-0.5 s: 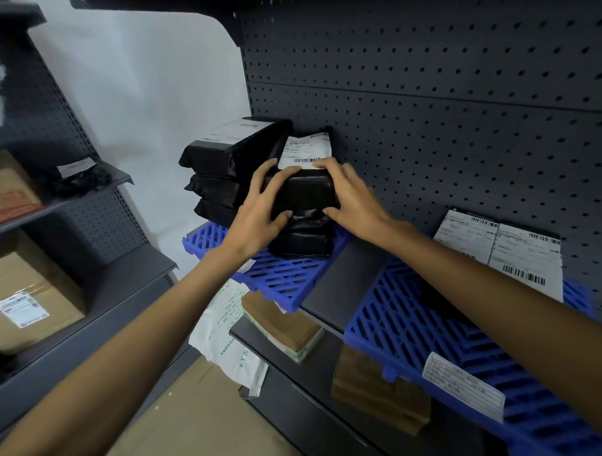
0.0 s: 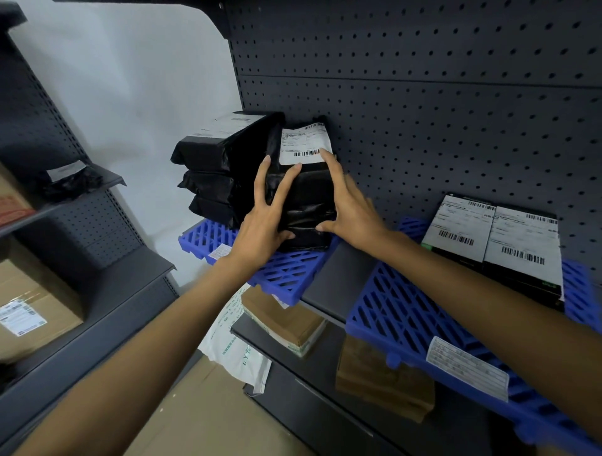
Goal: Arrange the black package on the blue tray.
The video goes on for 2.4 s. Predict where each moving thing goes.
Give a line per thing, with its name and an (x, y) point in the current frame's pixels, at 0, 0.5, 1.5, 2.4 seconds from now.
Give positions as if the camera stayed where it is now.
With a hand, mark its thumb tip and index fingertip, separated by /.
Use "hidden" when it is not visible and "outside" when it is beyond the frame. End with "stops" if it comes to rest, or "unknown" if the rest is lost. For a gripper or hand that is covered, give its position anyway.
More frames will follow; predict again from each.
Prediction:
black plastic package with white label: (304, 167) (290, 167) (259, 159) (271, 163)
left hand: (288, 240)/(297, 166) (273, 235)/(281, 167) (215, 206)/(211, 143) (226, 212)/(225, 151)
right hand: (317, 230)/(324, 150) (298, 229)/(308, 156) (270, 224)/(270, 152) (286, 228)/(280, 155)

